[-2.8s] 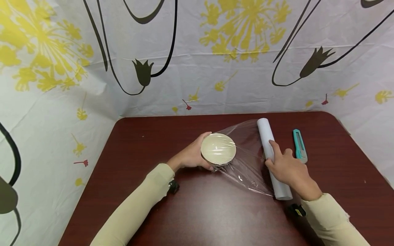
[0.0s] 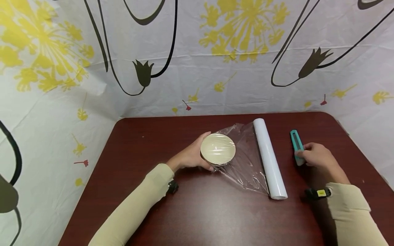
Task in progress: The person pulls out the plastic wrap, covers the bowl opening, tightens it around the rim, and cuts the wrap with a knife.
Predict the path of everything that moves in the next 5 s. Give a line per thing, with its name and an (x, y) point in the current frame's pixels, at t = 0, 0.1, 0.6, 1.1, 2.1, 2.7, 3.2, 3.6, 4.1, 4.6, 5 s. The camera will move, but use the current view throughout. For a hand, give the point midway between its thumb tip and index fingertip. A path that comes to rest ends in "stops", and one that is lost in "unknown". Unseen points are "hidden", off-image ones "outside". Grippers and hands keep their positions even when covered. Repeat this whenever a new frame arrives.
teal utility knife: (298, 148) (298, 148) (303, 142) (299, 142) (261, 130) (263, 134) (262, 138) stops
right hand: (304, 150) (304, 149) (307, 145) (304, 145) (264, 131) (266, 133) (266, 137) (265, 138) stops

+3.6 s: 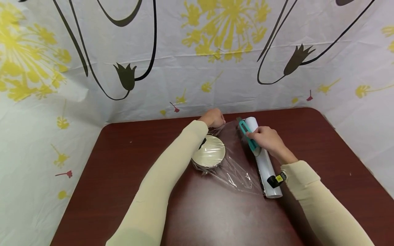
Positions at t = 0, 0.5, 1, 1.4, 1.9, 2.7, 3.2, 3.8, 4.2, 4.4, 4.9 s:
teal utility knife: (249, 137) (250, 138) (249, 138) (250, 138) (250, 138) (250, 140) (252, 139) (255, 144) (257, 148) (258, 151) (266, 162)
right hand: (253, 136) (254, 137) (255, 139) (254, 139) (253, 137) (253, 139) (255, 140) (258, 145) (260, 149) (261, 152) (267, 163)

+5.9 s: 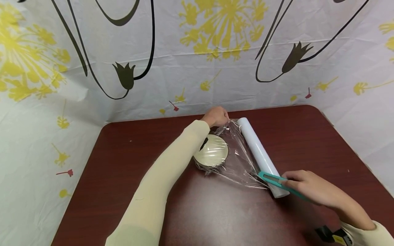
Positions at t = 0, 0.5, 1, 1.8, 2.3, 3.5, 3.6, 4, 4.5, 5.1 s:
teal utility knife: (284, 184) (291, 198) (295, 204) (305, 209) (312, 193) (292, 146) stops
left hand: (230, 121) (229, 121) (229, 119) (214, 128) (205, 138) (202, 144) stops
right hand: (286, 184) (296, 197) (300, 204) (312, 209) (310, 188) (300, 138) (300, 140) (298, 142) (299, 143) (277, 144)

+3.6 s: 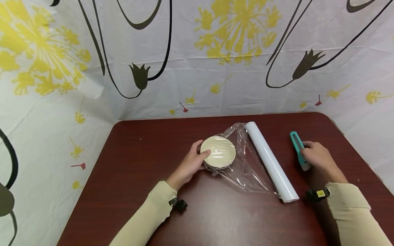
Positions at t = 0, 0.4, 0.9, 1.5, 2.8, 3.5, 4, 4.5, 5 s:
clear plastic wrap sheet: (240, 159) (240, 159) (240, 159) (240, 159) (230, 151) (226, 149) stops
right hand: (308, 146) (307, 148) (307, 149) (284, 149) (249, 169) (242, 157) (241, 159) (234, 166) (232, 163)

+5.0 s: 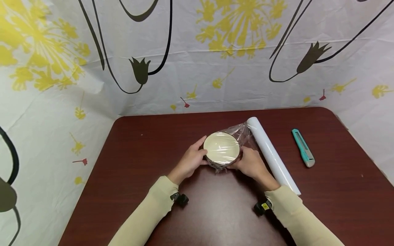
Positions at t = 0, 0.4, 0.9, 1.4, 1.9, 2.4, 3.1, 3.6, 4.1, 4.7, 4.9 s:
clear plastic wrap sheet: (228, 146) (228, 146) (228, 147) (227, 148) (227, 148) (224, 149) (222, 151) stops
left hand: (210, 143) (209, 143) (210, 144) (210, 144) (210, 144) (210, 144) (210, 143) (210, 144) (210, 144) (211, 152) (212, 156)
right hand: (234, 160) (237, 158) (238, 159) (238, 162) (248, 150) (243, 136) (239, 141) (239, 147) (236, 142) stops

